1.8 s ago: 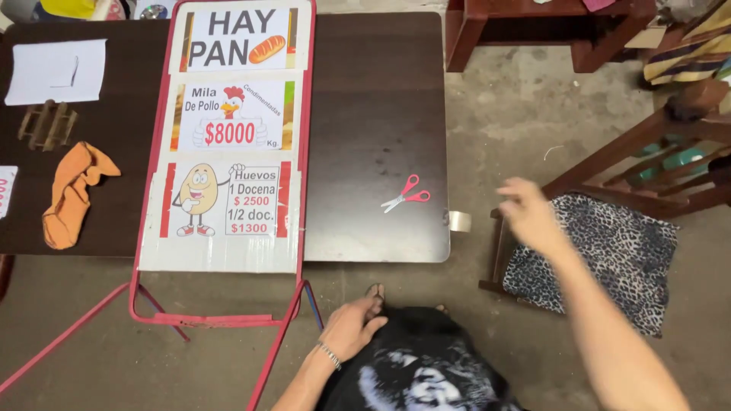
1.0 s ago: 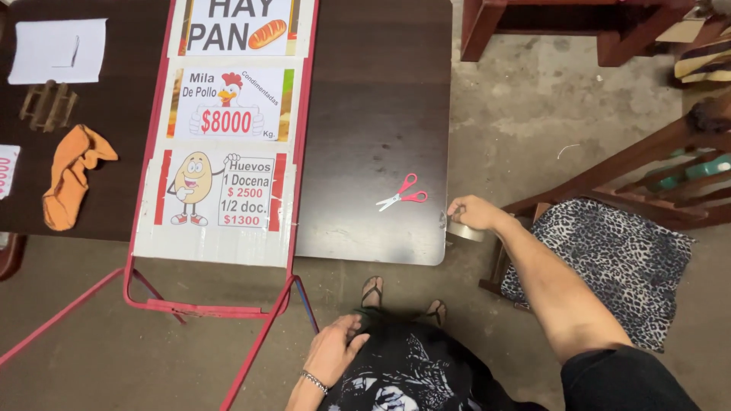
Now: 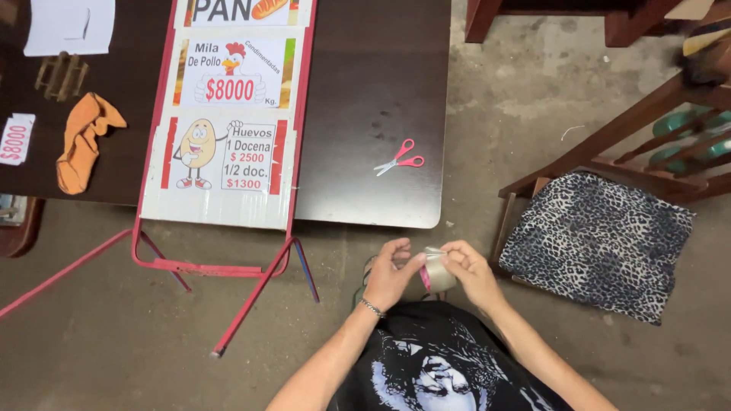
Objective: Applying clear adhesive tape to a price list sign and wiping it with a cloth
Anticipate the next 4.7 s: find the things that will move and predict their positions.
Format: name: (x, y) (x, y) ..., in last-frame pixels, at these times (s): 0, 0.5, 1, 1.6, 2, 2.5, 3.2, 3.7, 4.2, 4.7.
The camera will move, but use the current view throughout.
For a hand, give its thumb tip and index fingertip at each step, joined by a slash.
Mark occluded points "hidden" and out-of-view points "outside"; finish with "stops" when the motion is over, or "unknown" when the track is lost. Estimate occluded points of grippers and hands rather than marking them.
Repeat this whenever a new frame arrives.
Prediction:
roll of clear adhesive tape: (437, 273) (407, 281) (311, 327) outside outside (88, 404) (87, 396) (93, 401) (72, 407) (89, 387)
left hand: (428, 262)/(409, 243) (420, 296)/(407, 302) (325, 352)/(312, 360) outside outside outside outside outside outside outside/(127, 397)
right hand: (446, 260)/(443, 248) (429, 271)/(431, 257) (354, 317)/(352, 278) (192, 407)/(188, 359) (189, 395)/(186, 364) (203, 375)/(185, 342) (207, 346)/(196, 318) (206, 343)/(192, 347) (200, 357)/(196, 334) (176, 342)/(174, 337)

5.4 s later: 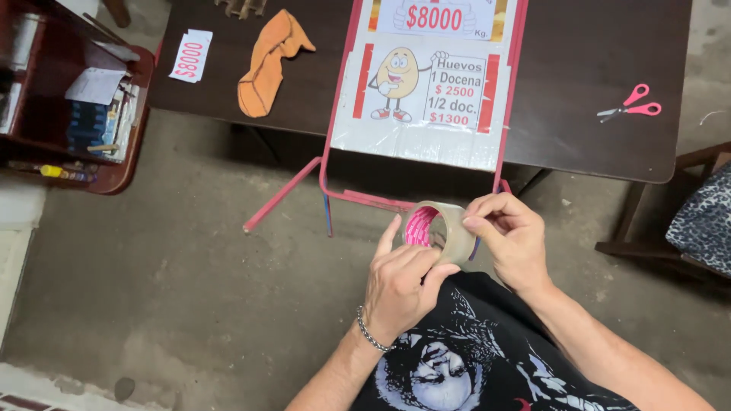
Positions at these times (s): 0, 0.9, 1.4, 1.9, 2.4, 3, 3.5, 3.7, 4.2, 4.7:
roll of clear adhesive tape: (439, 234) (412, 101) (346, 18) (351, 23) (357, 121) (347, 224) (388, 305) (452, 321) (521, 321) (547, 356)
left hand: (458, 265)/(440, 260) (408, 88)/(416, 91) (337, 26)/(349, 11) (341, 35)/(350, 19) (377, 112)/(385, 101) (369, 221)/(378, 221) (403, 318)/(408, 313) (465, 337)/(469, 335) (535, 316)/(533, 313) (557, 343)/(555, 339)
right hand: (464, 221)/(473, 222) (440, 104)/(442, 102) (510, 37)/(511, 37) (528, 31)/(527, 30) outside (648, 2)/(652, 6) (730, 274)/outside outside (671, 160)/(686, 134) (603, 170)/(587, 156)

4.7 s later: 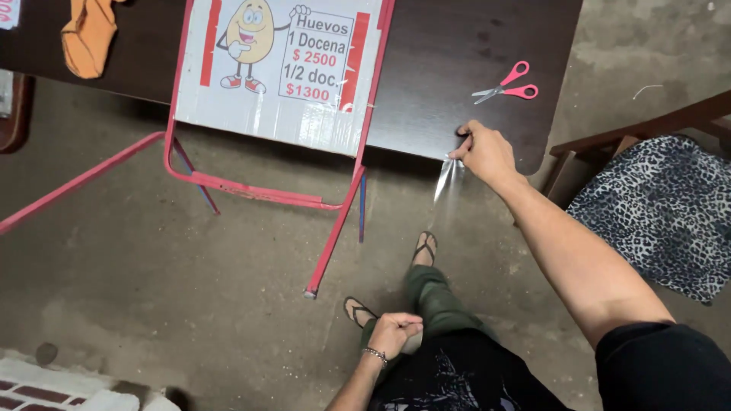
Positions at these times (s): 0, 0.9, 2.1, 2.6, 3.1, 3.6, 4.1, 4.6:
roll of clear adhesive tape: (410, 338) (416, 338) (414, 339) (413, 338) (388, 358) (394, 332) (424, 292) (388, 326)
pink-handled scissors: (505, 88) (505, 89) (453, 321) (443, 322) (443, 333) (501, 113) stops
left hand: (421, 326)/(421, 321) (427, 325)/(427, 319) (428, 327)/(427, 317) (427, 325)/(427, 316) (404, 345)/(402, 338) (400, 328)/(400, 313) (437, 299)/(437, 277) (398, 337)/(400, 307)
right hand: (471, 152)/(459, 135) (523, 93)/(513, 80) (463, 341)/(451, 327) (456, 341)/(442, 328) (451, 349)/(440, 333) (517, 130)/(522, 126) (437, 296)/(425, 251) (392, 322)/(383, 299)

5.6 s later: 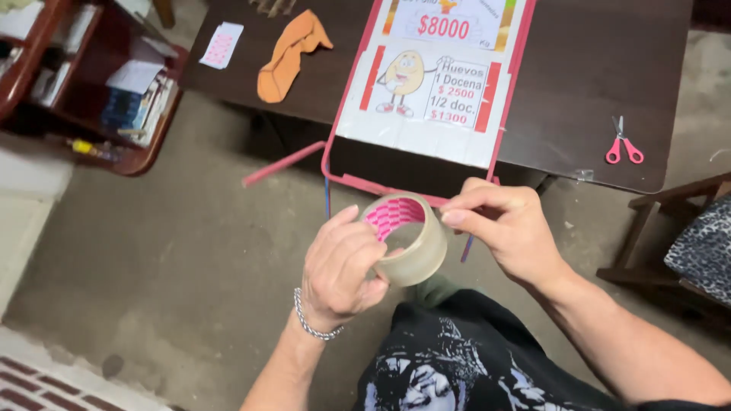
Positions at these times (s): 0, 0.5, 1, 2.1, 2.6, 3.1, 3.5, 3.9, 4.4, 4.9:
roll of clear adhesive tape: (403, 237) (404, 111) (329, 92) (394, 85) (450, 250) (477, 375) (471, 372) (494, 346) stops
left hand: (387, 276)/(382, 241) (390, 123)/(394, 97) (329, 99)/(335, 87) (399, 86)/(408, 83) (463, 274)/(463, 279) (493, 372)/(496, 364) (484, 359)/(481, 355) (502, 329)/(497, 326) (498, 328)/(492, 325) (505, 329)/(498, 326)
right hand: (439, 216)/(437, 215) (430, 105)/(430, 105) (487, 126)/(488, 126) unknown

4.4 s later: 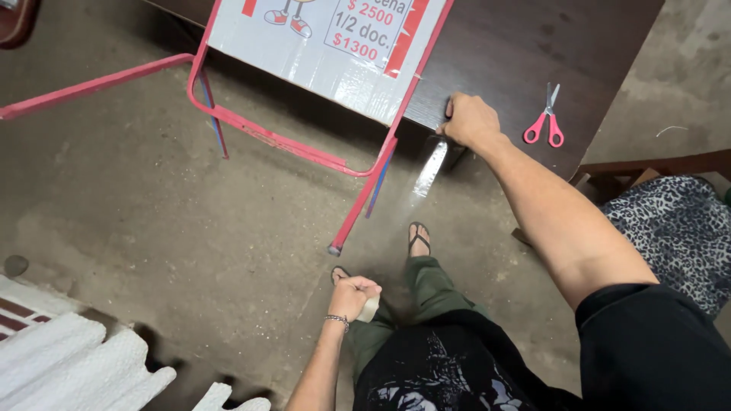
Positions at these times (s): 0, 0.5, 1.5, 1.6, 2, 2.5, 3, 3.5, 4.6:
roll of clear adhesive tape: (368, 306) (372, 307) (377, 305) (377, 306) (377, 307) (379, 311) (376, 310) (360, 330) (386, 319)
pink-handled scissors: (547, 116) (547, 116) (573, 119) (567, 133) (429, 299) (417, 300) (412, 295) (409, 308) (534, 106)
left hand: (380, 291)/(376, 286) (386, 292)/(382, 287) (389, 293)/(386, 288) (389, 293)/(387, 289) (390, 294)/(388, 287) (392, 297)/(389, 290) (391, 296)/(388, 289) (369, 312)/(376, 307) (389, 317)/(392, 304)
right hand: (438, 132)/(449, 119) (455, 127)/(485, 110) (569, 135)/(571, 125) (558, 151)/(561, 143) (435, 320)/(427, 305) (426, 318)/(414, 304) (419, 315)/(407, 300) (415, 329)/(404, 312) (545, 132)/(547, 125)

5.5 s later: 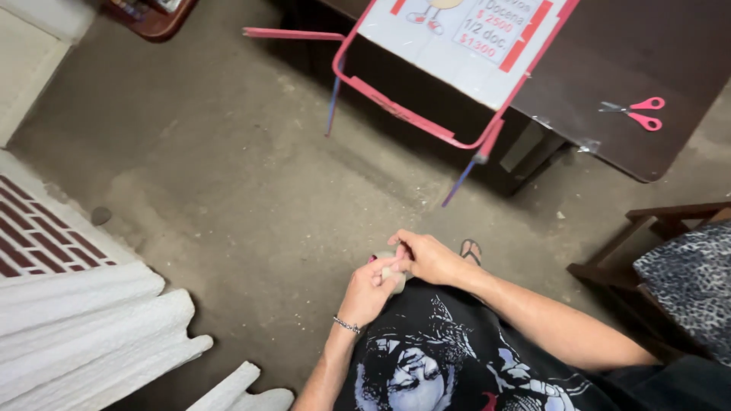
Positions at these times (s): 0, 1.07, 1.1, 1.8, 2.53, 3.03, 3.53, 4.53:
roll of clear adhesive tape: (391, 273) (399, 35) (403, 26) outside outside (491, 133) (547, 234) (533, 336)
left hand: (401, 280)/(401, 261) (391, 51)/(394, 19) (393, 41)/(396, 13) outside outside (484, 167)/(497, 163) (558, 244)/(566, 238) (537, 327)/(547, 324)
right hand: (393, 271)/(390, 247) (429, 32)/(425, 31) (434, 25)/(429, 25) (519, 80)/(516, 80) unknown

